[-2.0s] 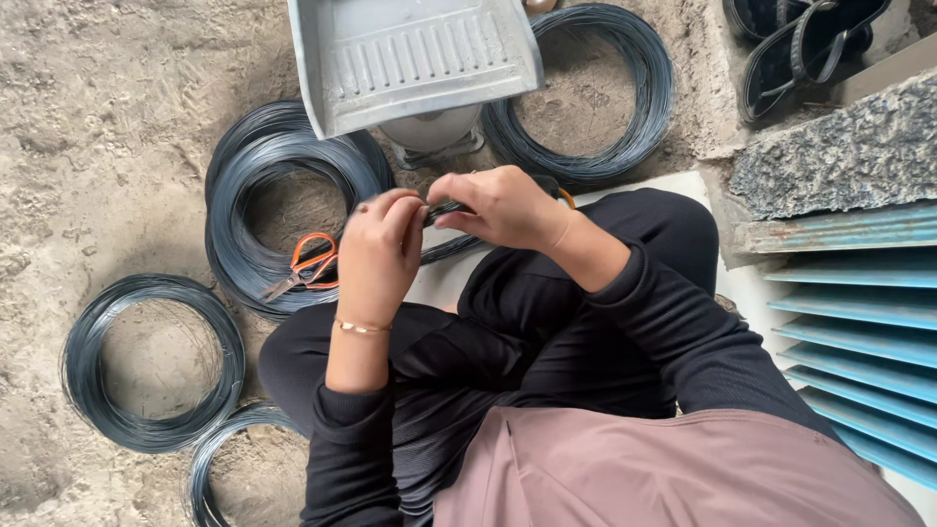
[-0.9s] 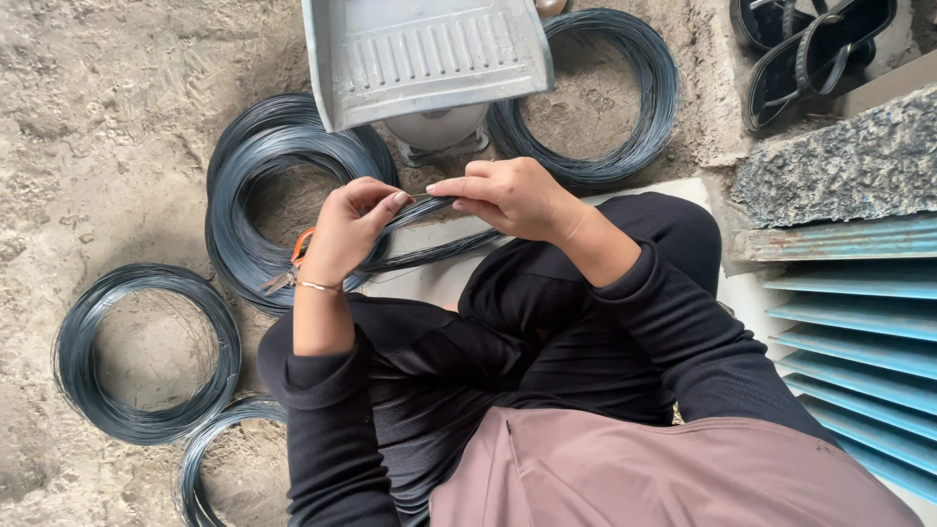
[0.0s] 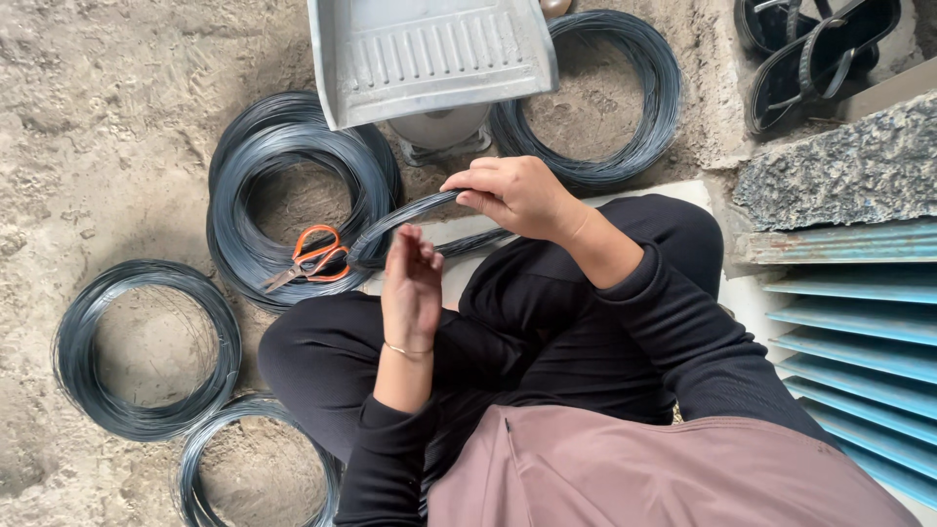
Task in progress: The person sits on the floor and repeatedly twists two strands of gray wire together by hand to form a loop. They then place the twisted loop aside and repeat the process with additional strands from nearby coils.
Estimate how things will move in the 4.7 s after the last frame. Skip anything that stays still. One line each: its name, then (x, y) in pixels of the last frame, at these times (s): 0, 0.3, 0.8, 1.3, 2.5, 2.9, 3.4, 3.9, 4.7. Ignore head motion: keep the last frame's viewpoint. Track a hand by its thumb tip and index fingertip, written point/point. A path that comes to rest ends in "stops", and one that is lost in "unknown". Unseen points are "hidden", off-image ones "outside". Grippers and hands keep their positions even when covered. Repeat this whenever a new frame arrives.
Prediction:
thin gray wire loop: (447, 227) (447, 230) (446, 247) (443, 227) (443, 233) (450, 239) stops
left hand: (400, 236)/(408, 224) (425, 253)/(424, 247) (407, 228)/(411, 228) (428, 222)/(414, 177) (419, 239)/(415, 226) (407, 217)/(408, 218) (415, 211)/(415, 212) (426, 221)/(430, 207) (418, 231)/(422, 221)
right hand: (456, 196)/(446, 186) (458, 199)/(446, 190) (447, 230)/(435, 229) (452, 203)/(442, 196) (457, 202)/(447, 196) (454, 211)/(446, 206) (450, 208)/(445, 204) (452, 213)/(446, 209) (453, 209)/(445, 201)

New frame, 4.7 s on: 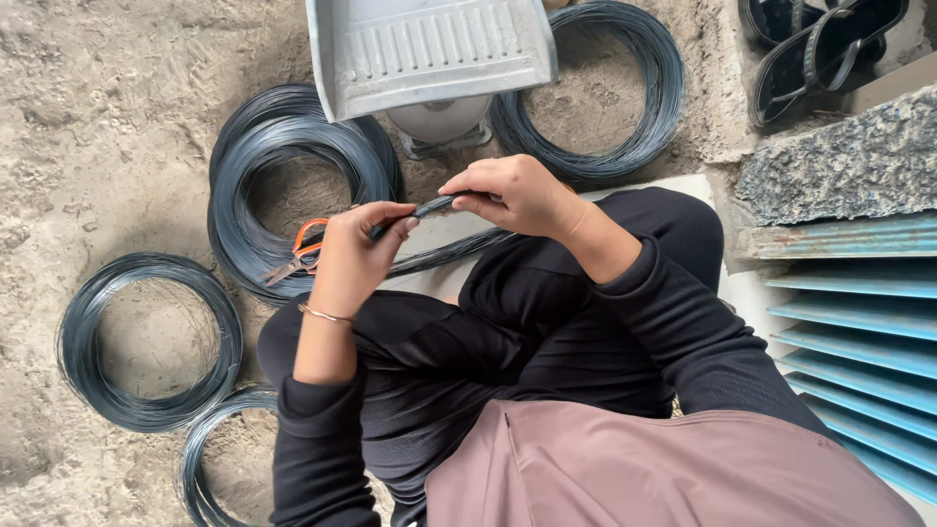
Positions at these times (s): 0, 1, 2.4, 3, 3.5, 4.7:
thin gray wire loop: (447, 231) (432, 238) (382, 226) (426, 269) (459, 256) (447, 225)
left hand: (415, 223)/(418, 212) (378, 228)/(365, 197) (139, 386)/(115, 330) (313, 267)/(348, 246) (416, 223)/(435, 220) (434, 216)/(425, 201)
right hand: (449, 200)/(442, 192) (478, 204)/(468, 193) (594, 144)/(568, 134) (582, 141)/(596, 98) (505, 129)/(500, 134) (465, 257)/(464, 256)

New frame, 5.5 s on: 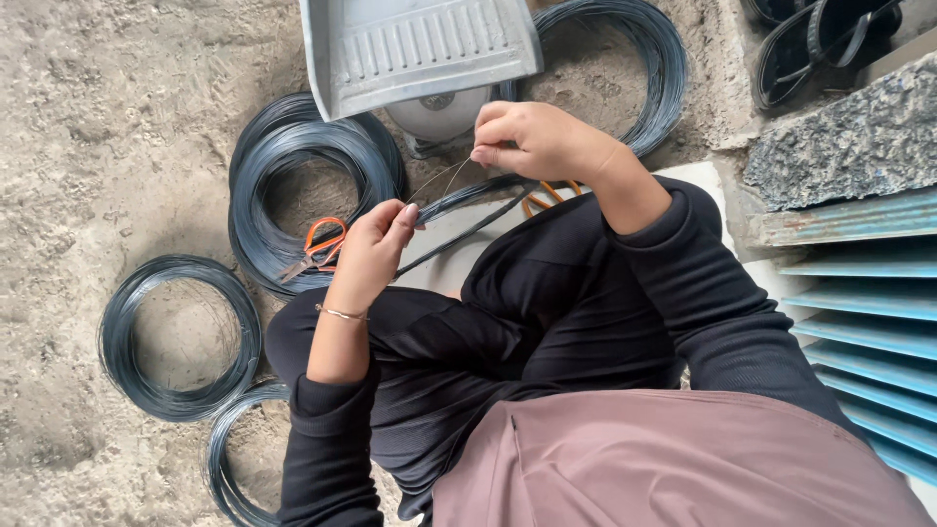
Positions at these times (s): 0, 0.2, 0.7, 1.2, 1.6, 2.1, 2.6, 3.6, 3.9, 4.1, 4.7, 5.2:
thin gray wire loop: (451, 227) (442, 225) (451, 225) (466, 212) (479, 210) (451, 213) (446, 217) (485, 220) (486, 221) (487, 221) (460, 229) (451, 234)
left hand: (414, 207)/(418, 233) (425, 210)/(418, 182) (451, 216)/(441, 197) (450, 207)/(432, 212) (456, 197)/(464, 172) (423, 180)/(440, 205) (408, 183)/(418, 214) (472, 204)/(468, 183) (470, 207)/(468, 176) (464, 209)/(476, 186) (458, 214)/(448, 218) (428, 217)/(433, 220)
right hand: (475, 156)/(486, 165) (470, 148)/(483, 168) (467, 147)/(477, 161) (478, 164)/(475, 170) (487, 171)/(491, 172) (480, 143)/(470, 136) (455, 197)/(474, 198) (466, 162)/(480, 156) (476, 173)/(480, 168) (484, 193)/(483, 189) (487, 168)/(469, 157) (455, 232)/(457, 217)

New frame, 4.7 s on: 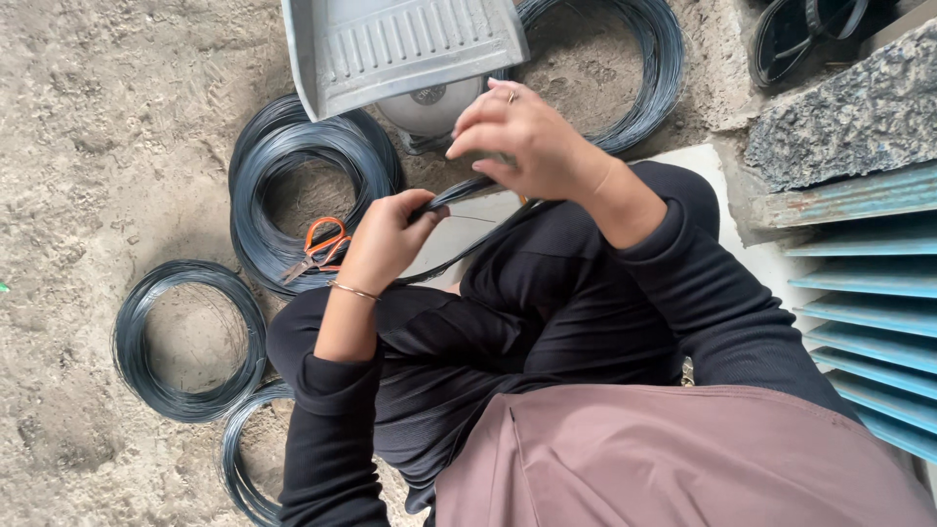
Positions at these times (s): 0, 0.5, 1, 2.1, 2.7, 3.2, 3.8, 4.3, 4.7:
thin gray wire loop: (451, 227) (443, 228) (451, 223) (472, 220) (492, 223) (449, 232) (463, 224) (470, 227) (327, 269)
left hand: (448, 212)/(439, 216) (419, 215)/(424, 218) (451, 239)/(450, 203) (475, 210)/(461, 193) (484, 217)/(480, 199) (446, 205)/(446, 210) (437, 199)/(448, 208) (458, 197)/(465, 192) (258, 310)/(240, 291)
right hand: (474, 164)/(454, 154) (445, 230)/(445, 215) (455, 171)/(468, 174) (463, 176)/(471, 177) (489, 201)/(493, 203) (460, 218)/(442, 176) (451, 197)/(452, 198) (473, 185)/(443, 162) (487, 151)/(460, 105)

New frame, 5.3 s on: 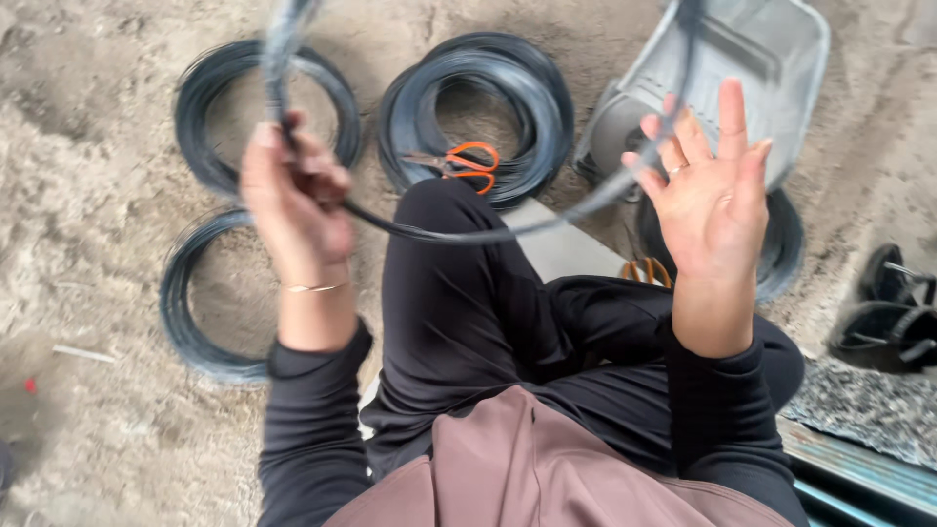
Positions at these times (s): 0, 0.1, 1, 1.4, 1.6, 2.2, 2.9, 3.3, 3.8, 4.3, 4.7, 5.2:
thin gray wire loop: (480, 81) (340, 83) (250, 289) (251, 288) (237, 286) (246, 290) (254, 285) stops
orange-handled scissors: (455, 165) (455, 165) (455, 165) (455, 165) (455, 165) (455, 165) (455, 165) (455, 165) (448, 188) (500, 175) (592, 253) (568, 249)
medium gray wire coil: (268, 122) (268, 122) (268, 122) (268, 122) (268, 122) (268, 122) (264, 113) (267, 96) (272, 111) stops
left hand: (269, 131)/(296, 115) (123, 158)/(150, 152) (344, 290)/(319, 276) (342, 297)/(318, 274) (339, 295)/(323, 282) (331, 281)/(302, 259) (331, 181)/(317, 164) (333, 163)/(322, 150) (318, 91)/(293, 59) (506, 56)/(503, 36) (524, 59)/(523, 37) (529, 164)/(524, 163)
right hand: (774, 143)/(729, 82) (712, 146)/(683, 90) (596, 181)/(587, 166) (304, 270)/(290, 268) (306, 284)/(295, 275) (327, 282)/(316, 271) (303, 175)/(289, 151) (301, 163)/(293, 145) (448, 185)/(452, 178) (523, 193)/(522, 161) (627, 261)/(619, 256) (561, 163)/(561, 163)

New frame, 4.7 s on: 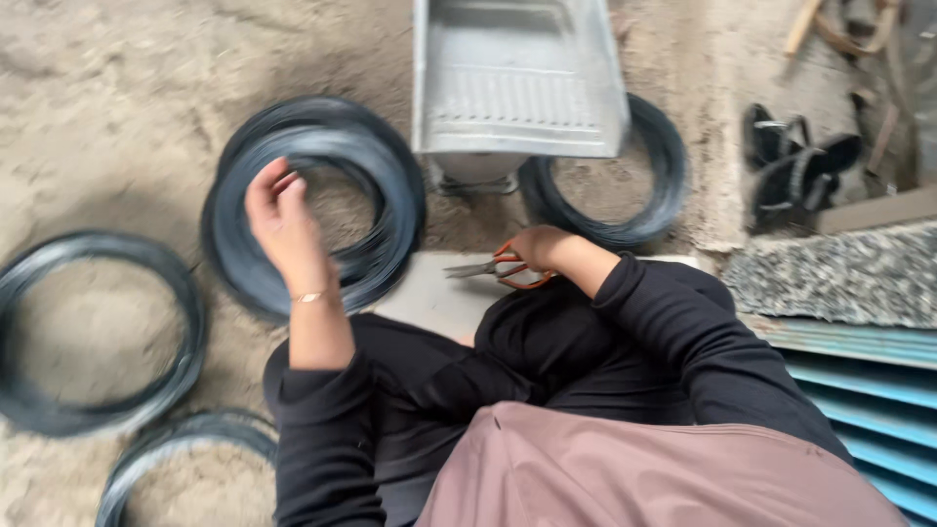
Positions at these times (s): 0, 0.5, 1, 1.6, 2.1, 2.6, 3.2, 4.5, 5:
orange-handled scissors: (501, 268) (478, 280) stops
thick gray wire coil: (312, 215) (312, 216) (319, 217) (312, 220) (317, 220) (302, 215) (328, 219) (283, 216) (301, 212)
left hand: (298, 185)/(282, 164) (389, 231)/(384, 231) (390, 248)/(392, 254) (326, 163)/(290, 149) (333, 150)/(299, 132) (317, 159)/(287, 142) (338, 159)/(313, 140) (313, 154)/(304, 141) (405, 255)/(383, 227)
right hand: (534, 268)/(525, 264) (417, 220)/(418, 215) (435, 240)/(432, 235) (360, 173)/(349, 153) (317, 159)/(307, 133) (313, 136)/(303, 121) (376, 144)/(378, 133) (341, 156)/(337, 154) (357, 163)/(346, 137)

